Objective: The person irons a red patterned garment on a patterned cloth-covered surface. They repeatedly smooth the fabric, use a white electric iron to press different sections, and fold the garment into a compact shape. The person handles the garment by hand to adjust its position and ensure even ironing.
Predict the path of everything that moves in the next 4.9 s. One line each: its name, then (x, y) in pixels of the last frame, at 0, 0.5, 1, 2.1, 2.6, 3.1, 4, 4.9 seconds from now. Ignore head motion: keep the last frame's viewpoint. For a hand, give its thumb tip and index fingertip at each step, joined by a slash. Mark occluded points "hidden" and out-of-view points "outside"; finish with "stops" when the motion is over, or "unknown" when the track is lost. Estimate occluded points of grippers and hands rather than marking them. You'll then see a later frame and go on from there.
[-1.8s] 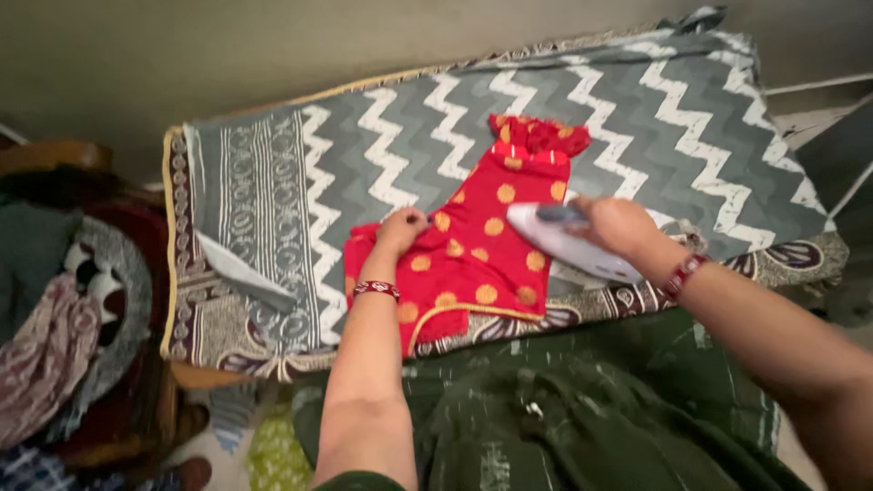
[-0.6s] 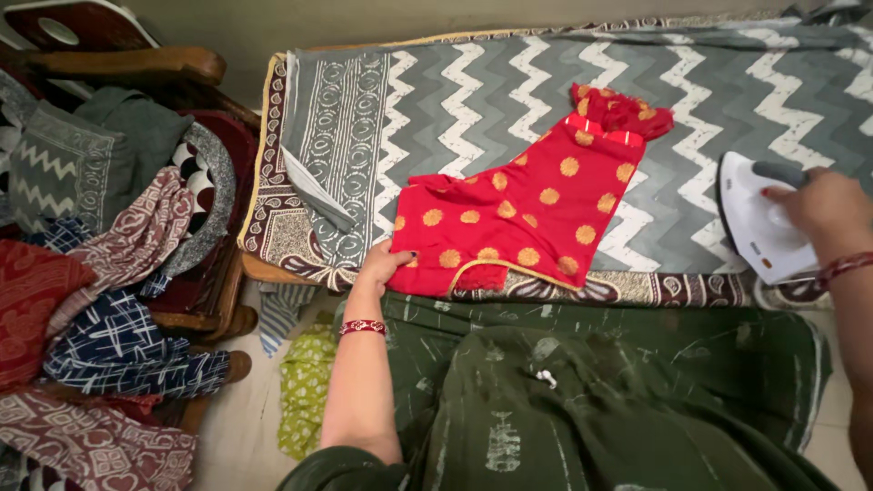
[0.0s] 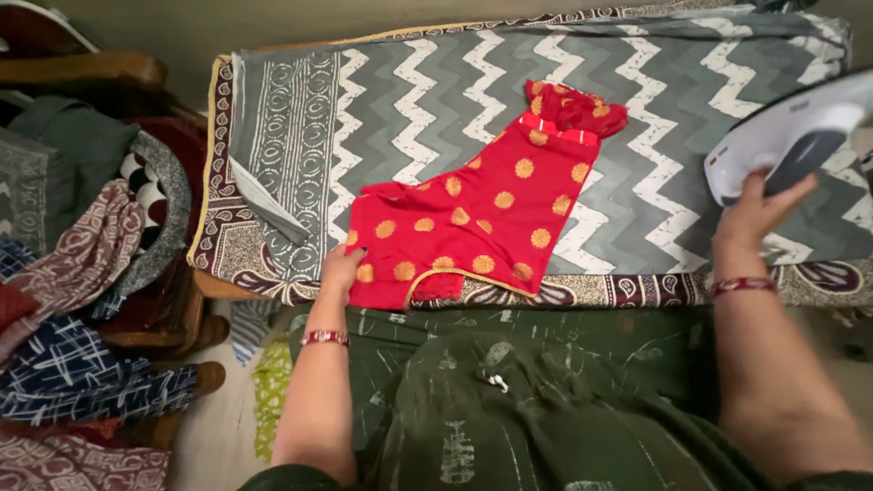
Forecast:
red blouse with gold dots: (467, 217) (460, 211) (464, 212) (489, 173) (497, 200) (513, 187) (486, 191) (483, 181)
white electric iron: (791, 143) (787, 148) (799, 154) (799, 154) (799, 154) (799, 154) (799, 154) (734, 133)
left hand: (364, 251)/(364, 245) (364, 252)/(363, 247) (376, 223)/(366, 213) (405, 258)/(412, 222) (535, 134)/(544, 123) (552, 75)/(552, 59) (504, 225)/(501, 218) (496, 243)/(501, 228)
right hand: (759, 172)/(812, 164) (730, 196)/(775, 181) (585, 153)/(627, 128) (569, 219)/(568, 212) (547, 260)/(546, 234) (544, 258)/(547, 248) (652, 222)/(670, 224) (719, 161)/(743, 156)

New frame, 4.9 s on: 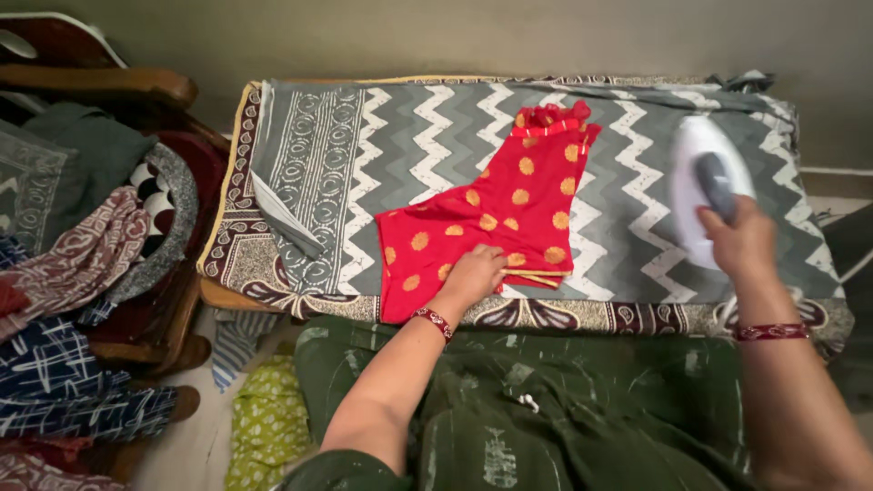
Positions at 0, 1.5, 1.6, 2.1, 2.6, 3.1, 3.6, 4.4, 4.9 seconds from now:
white electric iron: (709, 188) (560, 245) (564, 243) (552, 246) (533, 242) (559, 259) (554, 251) (650, 281) (791, 161)
left hand: (502, 274)/(506, 261) (491, 279)/(494, 272) stops
right hand: (698, 210)/(716, 208) (559, 240)/(551, 213) (561, 235)/(556, 210) (545, 237)/(543, 212) (526, 230)/(530, 206) (554, 249)/(560, 224) (548, 241)/(550, 219) (637, 277)/(629, 250) (765, 205)/(797, 182)

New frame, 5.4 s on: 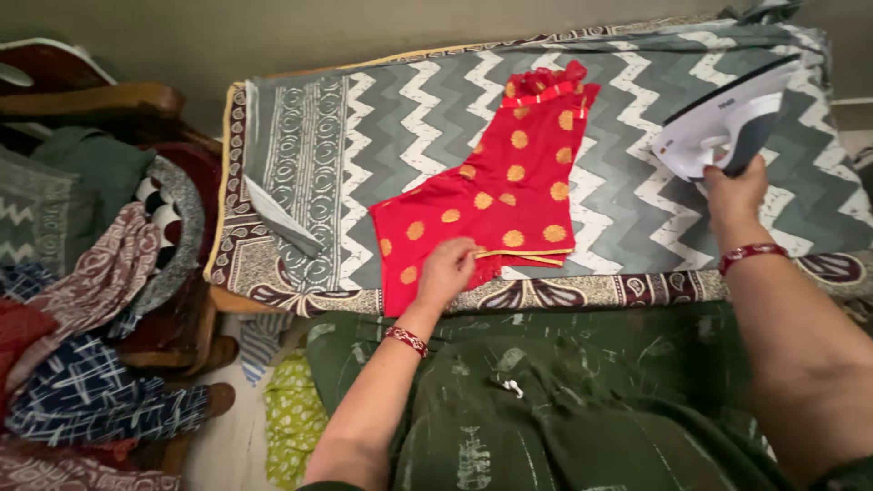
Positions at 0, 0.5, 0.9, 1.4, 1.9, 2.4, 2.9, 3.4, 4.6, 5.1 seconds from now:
red blouse with gold dots: (484, 199) (491, 202) (499, 226) (501, 301) (478, 100) (485, 213) (483, 215) (487, 228) (456, 107) (505, 239)
left hand: (470, 255)/(471, 246) (471, 184)/(455, 158) (507, 214)/(519, 200) (440, 281)/(469, 234) (320, 179)/(318, 163) (362, 272)/(363, 262) (375, 271)/(368, 264) (375, 269)/(368, 264) (321, 159)/(297, 115) (397, 273)/(382, 243)
right hand: (706, 168)/(732, 148) (642, 272)/(642, 264) (532, 262)/(528, 179) (564, 295)/(560, 278) (641, 139)/(634, 123) (632, 266)/(627, 253) (589, 195)/(587, 191) (639, 254)/(656, 243) (642, 102)/(709, 43) (644, 274)/(682, 239)

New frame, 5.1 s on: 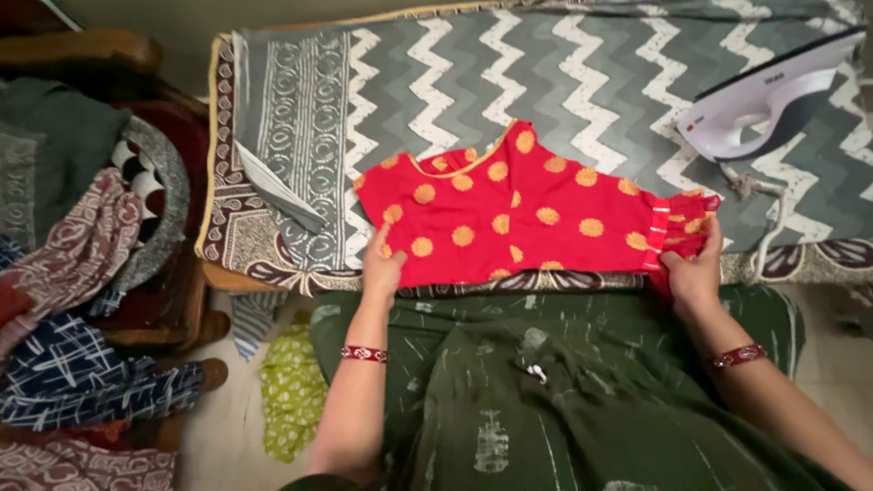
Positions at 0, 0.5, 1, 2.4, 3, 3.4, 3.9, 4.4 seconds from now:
red blouse with gold dots: (521, 218) (519, 222) (510, 210) (510, 210) (510, 210) (510, 210) (530, 233) (456, 222)
white electric iron: (761, 109) (765, 105) (572, 209) outside (796, 67) (767, 69) stops
left hand: (404, 254)/(388, 222) (487, 157)/(488, 142) (490, 157)/(481, 158) (576, 222)/(567, 176) (573, 220)/(562, 176) (594, 239)/(580, 198) (546, 226)/(541, 195) (349, 207)/(393, 201)
right hand: (666, 256)/(708, 219) (757, 139)/(805, 119) (578, 223)/(554, 193) outside (759, 108)/(791, 98) (660, 208)/(693, 180) (700, 252)/(688, 241) (495, 171)/(487, 162)

